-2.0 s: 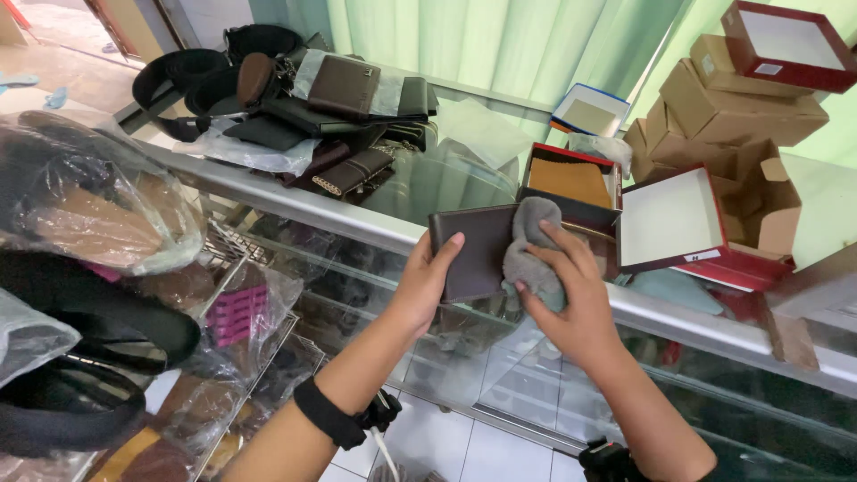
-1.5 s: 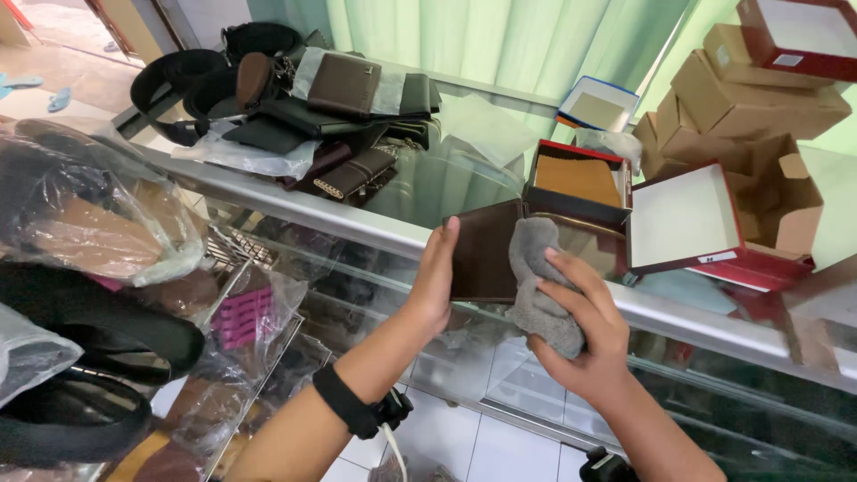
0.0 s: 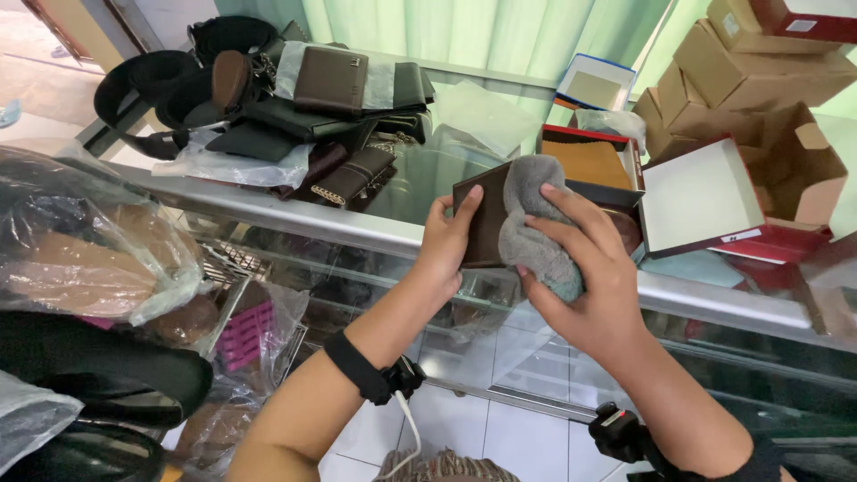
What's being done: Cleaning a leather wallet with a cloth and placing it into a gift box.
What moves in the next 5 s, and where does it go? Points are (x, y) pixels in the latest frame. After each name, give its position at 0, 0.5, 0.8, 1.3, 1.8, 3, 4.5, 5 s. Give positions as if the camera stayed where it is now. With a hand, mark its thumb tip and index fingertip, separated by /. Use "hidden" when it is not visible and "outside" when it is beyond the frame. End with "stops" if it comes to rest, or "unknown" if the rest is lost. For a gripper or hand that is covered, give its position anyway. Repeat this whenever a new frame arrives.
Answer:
dark brown leather wallet: (493, 218) (499, 231) (493, 227) (490, 215) (498, 227) (489, 229) (502, 248) (497, 237)
grey cleaning cloth: (538, 226) (541, 209) (535, 227) (531, 230) (537, 193) (535, 218) (557, 217) (539, 237)
left hand: (477, 191)/(469, 199) (482, 200)/(480, 207) (478, 197)/(475, 205) (476, 186)/(482, 199) (480, 192)/(479, 200) (474, 195)/(470, 206) (485, 210)/(481, 218) (478, 211)/(480, 206)
right hand: (527, 270)/(530, 222) (529, 255)/(537, 205) (525, 273)/(529, 221) (525, 282)/(527, 225) (525, 242)/(530, 189) (522, 270)/(528, 214) (538, 265)/(550, 214) (535, 257)/(545, 213)

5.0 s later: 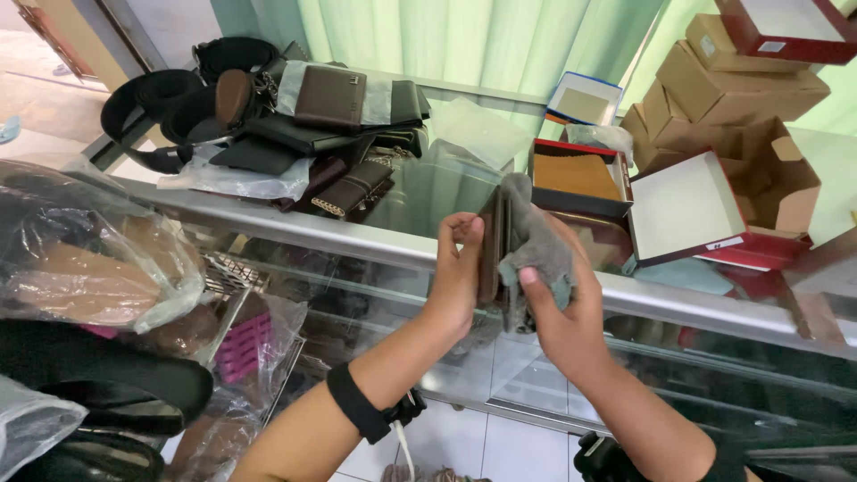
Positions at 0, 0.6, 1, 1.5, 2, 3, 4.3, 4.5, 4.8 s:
dark brown leather wallet: (491, 248) (486, 253) (485, 250) (494, 244) (482, 253) (480, 234) (484, 236) (476, 232) (480, 238)
grey cleaning cloth: (532, 248) (522, 221) (522, 221) (543, 220) (510, 230) (537, 222) (487, 239) (528, 226) (525, 223)
left hand: (474, 224)/(476, 218) (467, 225)/(494, 225) (454, 217)/(495, 219) (451, 212)/(489, 218) (460, 216)/(499, 218) (429, 205)/(466, 208) (435, 206)/(473, 208) (421, 204)/(465, 206) (432, 206)/(474, 207)
right hand: (528, 267)/(537, 224) (510, 257)/(517, 212) (511, 261)/(516, 212) (526, 261)/(533, 213) (506, 282)/(503, 225) (523, 271)/(524, 217) (485, 299)/(476, 242) (518, 281)/(515, 227) (512, 276)/(513, 221)

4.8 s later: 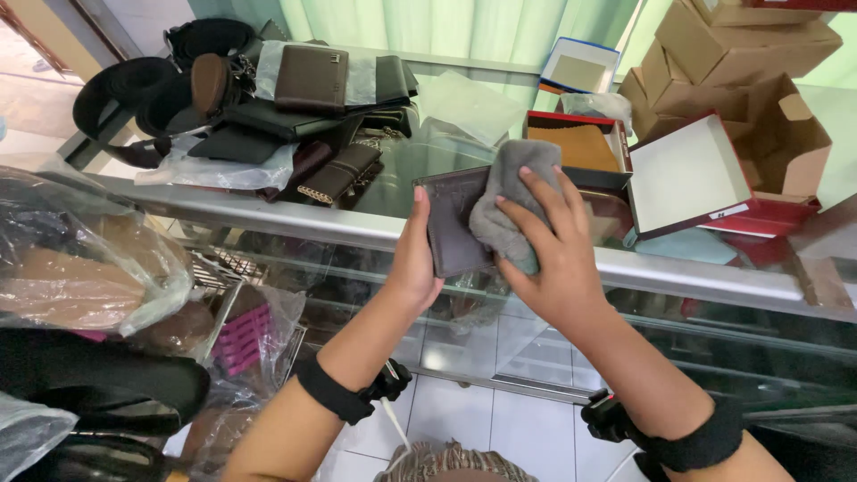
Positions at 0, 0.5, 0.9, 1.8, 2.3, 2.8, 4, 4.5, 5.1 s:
dark brown leather wallet: (469, 221) (471, 226) (468, 233) (450, 222) (456, 219) (455, 221) (464, 227) (467, 232) (457, 236)
grey cleaning cloth: (513, 204) (514, 200) (493, 208) (477, 227) (511, 216) (503, 217) (509, 209) (520, 207) (485, 219)
left hand: (416, 191)/(461, 189) (427, 192)/(470, 196) (439, 201)/(479, 204) (438, 197)/(452, 190) (421, 191)/(440, 182) (416, 189)/(439, 181) (432, 197)/(448, 184) (434, 200)/(454, 192) (435, 203)/(460, 194)
right hand: (502, 259)/(500, 202) (506, 256)/(500, 199) (487, 261)/(481, 202) (473, 289)/(463, 229) (500, 273)/(495, 215) (498, 276)/(489, 217) (498, 260)/(496, 205) (508, 258)/(507, 205) (480, 270)/(474, 213)

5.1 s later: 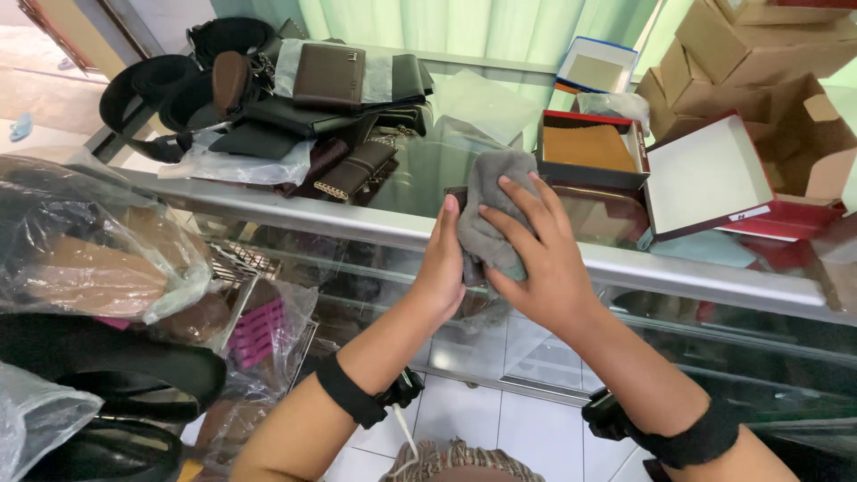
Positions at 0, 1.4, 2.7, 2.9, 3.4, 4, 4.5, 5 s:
dark brown leather wallet: (469, 233) (480, 234) (500, 253) (494, 253) (484, 239) (468, 225) (473, 238) (485, 258)
grey cleaning cloth: (497, 216) (525, 205) (560, 212) (537, 199) (526, 205) (506, 223) (508, 214) (518, 209)
left hand: (447, 200)/(473, 190) (448, 204)/(468, 188) (457, 211)/(488, 217) (462, 211)/(494, 215) (451, 207)/(484, 210) (436, 202)/(469, 203) (442, 207)/(475, 209) (455, 214)/(485, 215)
right hand: (491, 267)/(486, 210) (513, 252)/(514, 197) (542, 261)/(549, 204) (525, 253)/(530, 191) (517, 258)/(516, 200) (500, 278)/(495, 219) (501, 267)/(497, 207) (507, 267)/(505, 208)

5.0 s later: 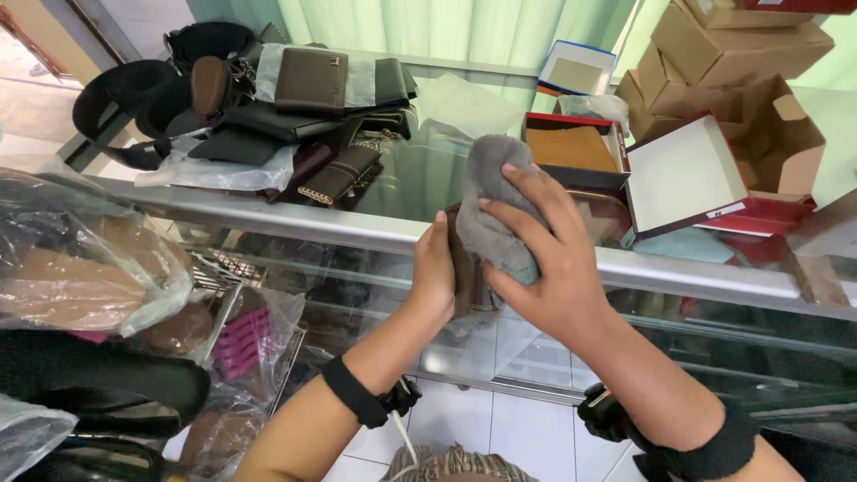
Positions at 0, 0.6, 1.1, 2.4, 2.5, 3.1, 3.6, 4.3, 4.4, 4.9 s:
dark brown leather wallet: (470, 260) (462, 248) (448, 234) (459, 263) (452, 250) (388, 270) (354, 266) (399, 271) (399, 274) (416, 278)
grey cleaning cloth: (499, 209) (495, 226) (481, 238) (487, 203) (482, 215) (452, 189) (415, 176) (425, 185) stops
orange wrapping sheet: (570, 147) (570, 147) (570, 147) (570, 147) (570, 147) (570, 147) (570, 147) (562, 148) (564, 149) (605, 114)
left hand: (439, 216)/(469, 217) (433, 211)/(467, 214) (423, 208)/(456, 209) (422, 219)/(454, 220) (417, 216)/(449, 216) (338, 251)/(367, 244) (304, 257)/(328, 251) (355, 254)/(372, 247) (356, 257)/(374, 251) (375, 260)/(386, 253)
right hand: (490, 267)/(486, 208) (491, 285)/(484, 223) (479, 294)/(472, 235) (477, 260)/(474, 200) (474, 267)/(470, 208) (438, 213)/(443, 175) (398, 199)/(411, 149) (559, 178)/(565, 167) (556, 177)/(561, 171) (617, 117)/(627, 105)

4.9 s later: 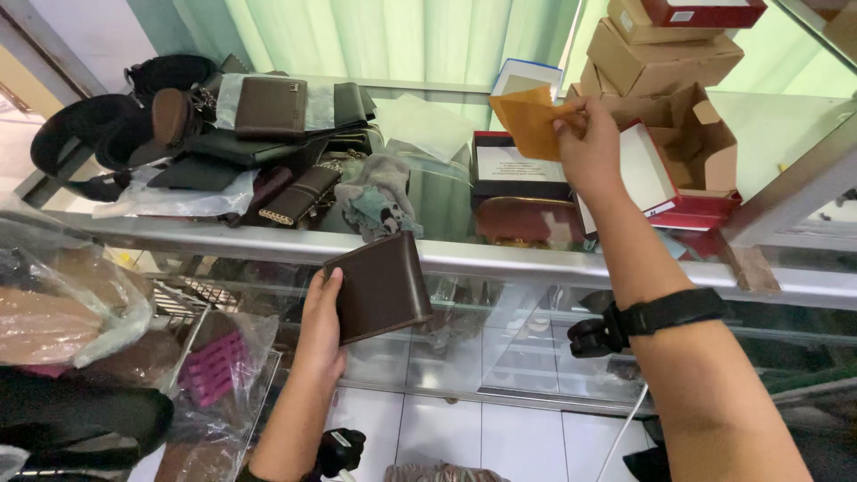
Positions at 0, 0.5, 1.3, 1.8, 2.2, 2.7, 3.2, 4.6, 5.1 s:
dark brown leather wallet: (378, 287) (431, 300) (455, 320) (479, 299) (467, 283) (487, 291) (483, 309) (468, 264) (470, 274)
orange wrapping sheet: (533, 122) (545, 197) (564, 318) (497, 308) (460, 269) (431, 277) (430, 341) (445, 272) (452, 282)
left hand: (335, 271)/(348, 264) (392, 277)/(401, 264) (412, 278)/(432, 260) (438, 268)/(447, 257) (431, 254)/(439, 250) (429, 254)/(441, 250) (456, 281)/(465, 269) (436, 260)/(436, 242) (439, 267)/(431, 237)
right hand: (556, 124)/(564, 113) (544, 165)/(567, 166) (530, 219)/(522, 239) (531, 225)/(506, 245) (498, 286)/(502, 272) (503, 279)/(501, 244) (454, 293)/(459, 248) (492, 260)/(483, 248) (497, 268)/(496, 233)

